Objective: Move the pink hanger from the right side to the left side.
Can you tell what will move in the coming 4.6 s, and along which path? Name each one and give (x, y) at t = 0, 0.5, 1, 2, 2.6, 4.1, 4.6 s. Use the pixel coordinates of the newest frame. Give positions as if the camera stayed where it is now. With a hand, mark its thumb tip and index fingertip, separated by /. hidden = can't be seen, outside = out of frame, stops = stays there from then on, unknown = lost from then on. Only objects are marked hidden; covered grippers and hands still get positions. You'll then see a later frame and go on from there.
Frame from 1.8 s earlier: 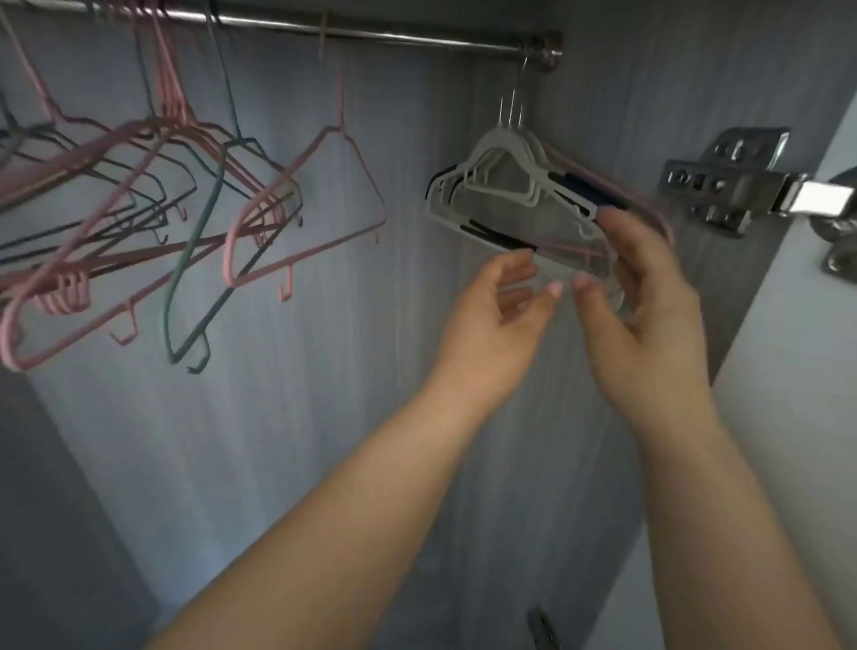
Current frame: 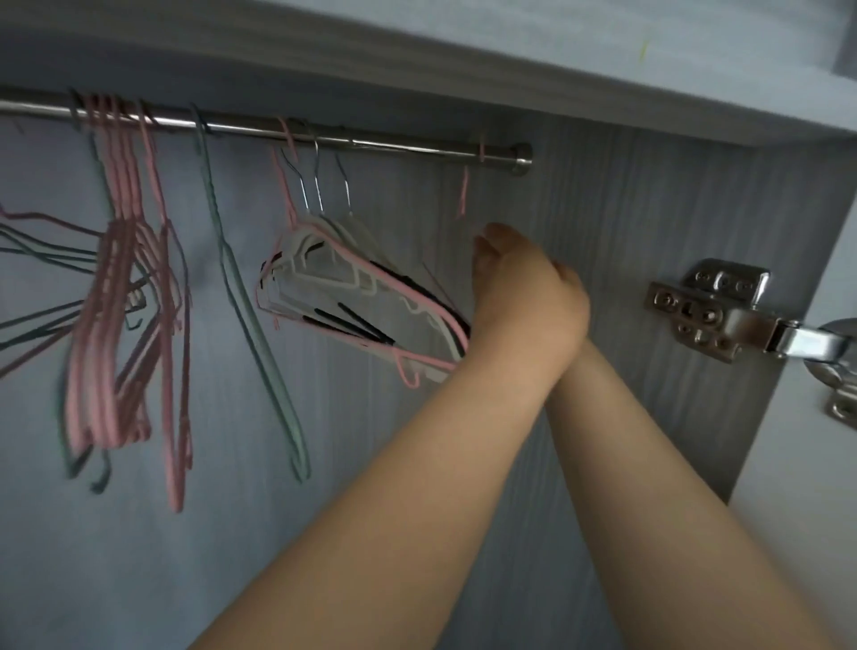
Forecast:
pink hanger: (462, 268) (462, 277) (469, 275) (425, 482) (313, 585) (479, 290) (489, 310)
left hand: (544, 265)/(492, 221) (503, 257)/(479, 239) (471, 303)/(470, 281) (405, 416)/(391, 388) (322, 512)/(349, 498) (515, 399)/(511, 362) (526, 442)/(531, 439)

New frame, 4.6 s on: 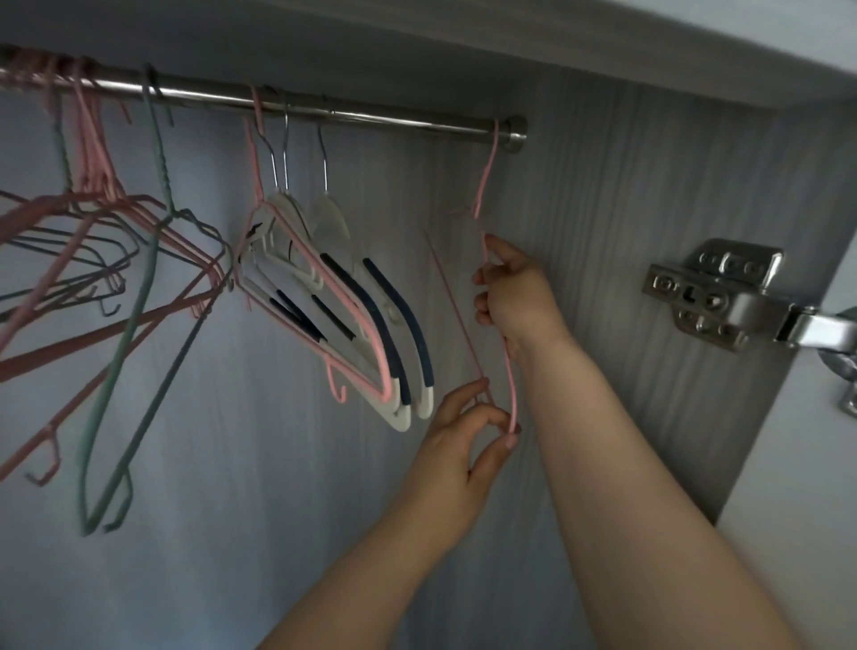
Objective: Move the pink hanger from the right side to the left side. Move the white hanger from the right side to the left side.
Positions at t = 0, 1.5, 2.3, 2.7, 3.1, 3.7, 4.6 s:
pink hanger: (478, 295) (506, 305) stops
white hanger with navy grips: (364, 295) (362, 270) (370, 517) (288, 648) outside (320, 598) (428, 270)
left hand: (514, 434)/(521, 431) (416, 360)/(387, 315) (318, 461)/(293, 402) (195, 631)/outside (227, 623)/(249, 635) (378, 646)/(363, 538) (503, 421)/(500, 395)
right hand: (494, 274)/(486, 235) (374, 241)/(370, 247) (464, 487)/(451, 507) (411, 544)/(412, 539) (215, 609)/(251, 572) (374, 482)/(361, 476) (442, 222)/(420, 241)

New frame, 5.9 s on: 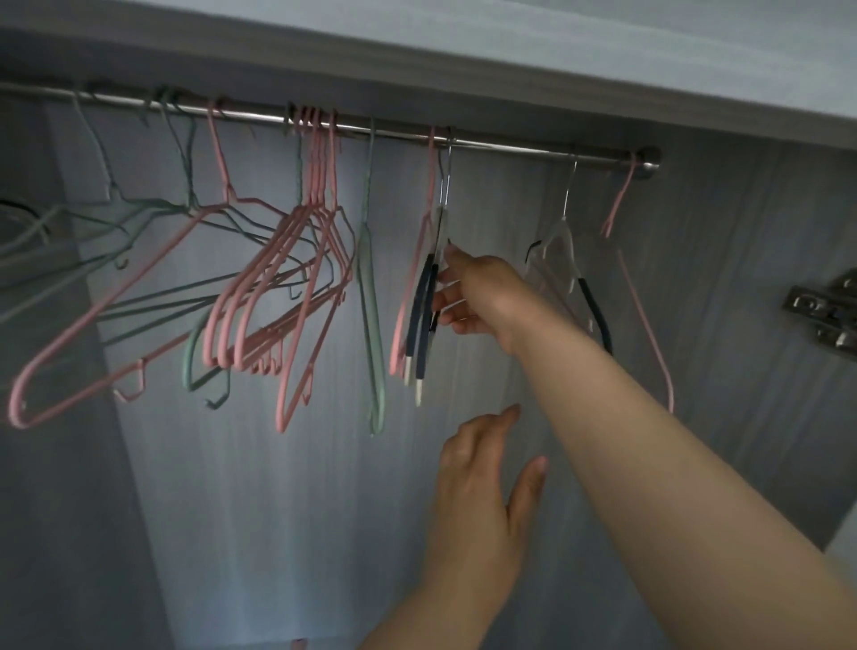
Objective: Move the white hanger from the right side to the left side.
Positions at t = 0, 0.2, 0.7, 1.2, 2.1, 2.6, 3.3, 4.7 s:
white hanger with navy grips: (428, 302) (416, 304) (385, 296) (403, 289) (516, 297) (523, 286) (513, 300) (513, 300)
white hanger with navy grips: (416, 295) (416, 295) (416, 295) (416, 295) (416, 295) (416, 295) (412, 273) (422, 410)
left hand: (554, 467)/(528, 396) (552, 461)/(527, 397) (433, 412)/(459, 381) (370, 329)/(365, 277) (522, 343)/(512, 308) (567, 359)/(541, 306) (391, 310)/(393, 274) (349, 379)/(371, 370)
right hand: (443, 248)/(434, 282) (416, 259)/(407, 279) (387, 241)/(382, 269) (379, 252)/(386, 261) (512, 257)/(508, 266) (527, 270)/(512, 274) (427, 271)/(417, 263) (474, 315)/(450, 316)

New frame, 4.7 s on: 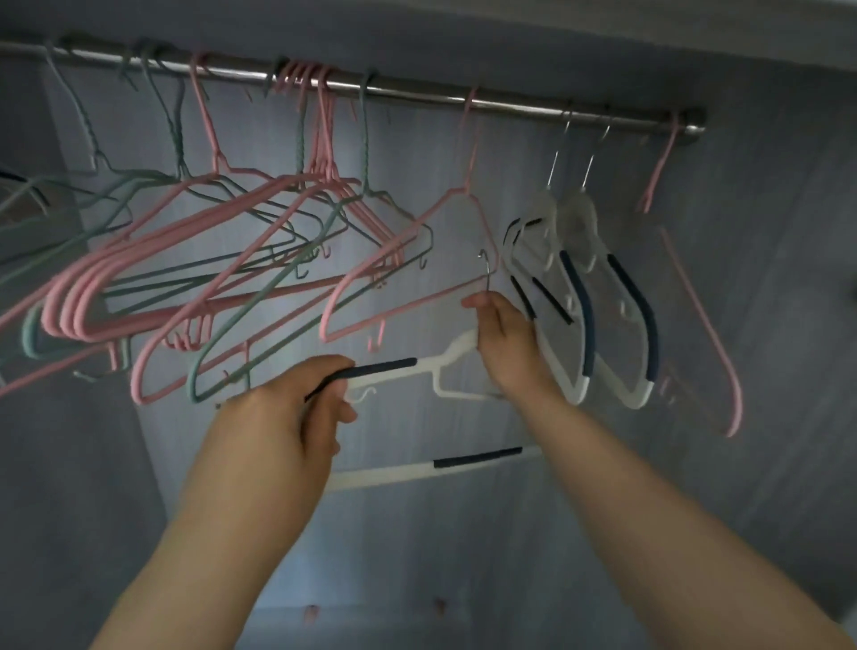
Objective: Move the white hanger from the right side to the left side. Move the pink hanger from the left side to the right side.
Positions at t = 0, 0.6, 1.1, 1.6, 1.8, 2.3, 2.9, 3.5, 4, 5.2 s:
white hanger with navy grips: (428, 402) (454, 506) (485, 548) (526, 609) (512, 612) (516, 511) (497, 295) (508, 272) (496, 287) (496, 287)
pink hanger: (422, 268) (422, 268) (422, 268) (447, 266) (472, 255) (380, 255) (352, 262) (352, 262) (352, 262) (341, 214)
left hand: (344, 372)/(370, 360) (321, 472)/(334, 480) (424, 409)/(402, 358) (513, 320)/(497, 269) (465, 326)/(482, 266) (386, 339)/(401, 267) (442, 326)/(458, 263) (529, 359)/(521, 309) (465, 356)/(449, 284) (281, 188)/(303, 185)
right hand: (488, 298)/(462, 299) (465, 453)/(461, 459) (474, 450)/(462, 459) (480, 466)/(468, 436) (480, 490)/(459, 454) (499, 364)/(497, 325) (503, 180)/(483, 175) (495, 204)/(495, 212) (385, 202)/(391, 232) (382, 223)/(389, 155)

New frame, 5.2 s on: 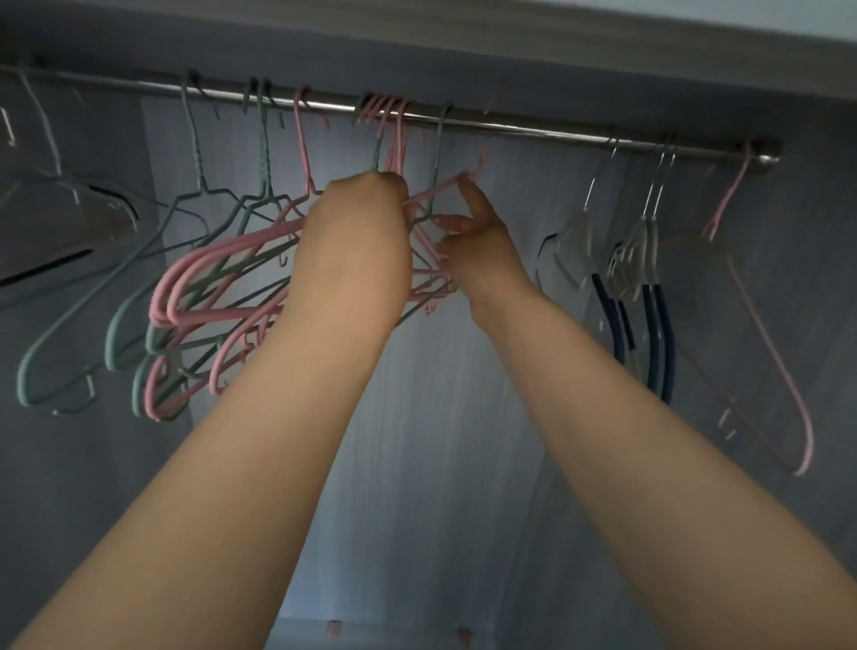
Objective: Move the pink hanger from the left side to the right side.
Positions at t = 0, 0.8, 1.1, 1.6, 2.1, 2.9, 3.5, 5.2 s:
pink hanger: (415, 235) (461, 288) (390, 323) (396, 438) (526, 558) (545, 342) (513, 273) (497, 245)
green hanger: (426, 255) (426, 255) (426, 255) (426, 255) (426, 255) (426, 255) (426, 255) (471, 278)
left hand: (372, 211)/(388, 208) (408, 237)/(428, 219) (308, 271)/(338, 260) (222, 450)/(235, 439) (373, 484)/(350, 439) (607, 508)/(572, 382) (511, 428)/(531, 377) (465, 380)/(451, 291)
right hand: (452, 244)/(460, 180) (475, 274)/(497, 243) (459, 308)/(496, 274) (455, 352)/(446, 374) (511, 453)/(498, 462) (543, 232)/(521, 228) (517, 162)/(513, 204) (484, 256)/(509, 250)

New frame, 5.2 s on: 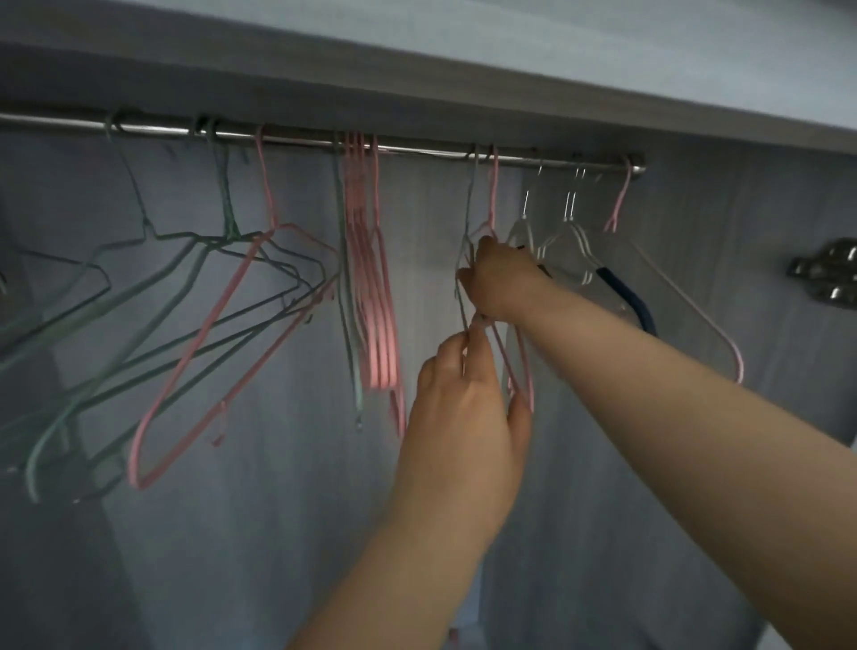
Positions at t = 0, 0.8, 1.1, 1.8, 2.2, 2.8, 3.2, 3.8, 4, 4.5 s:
green hanger: (471, 288) (523, 311) stops
pink hanger: (390, 322) (434, 285) (468, 297) (490, 304) stops
pink hanger: (379, 302) (379, 302) (379, 302) (338, 281) (299, 291) (355, 202) (356, 240) (394, 427) (418, 480) (534, 567)
left hand: (525, 371)/(487, 300) (473, 333)/(452, 276) (504, 350)/(487, 291) (376, 337)/(377, 261) (403, 325)/(370, 253) (373, 279)/(339, 263) (336, 262)/(332, 242) (295, 486)/(333, 481) (292, 546)/(331, 538) (365, 552)/(390, 551)
right hand: (470, 267)/(482, 259) (437, 261)/(441, 268) (462, 258)/(454, 267) (373, 244)/(383, 223) (354, 232)/(351, 244) (389, 203)/(385, 221) (390, 265)/(390, 282) (431, 368)/(432, 364) (453, 423)/(457, 421) (481, 494)/(471, 508)

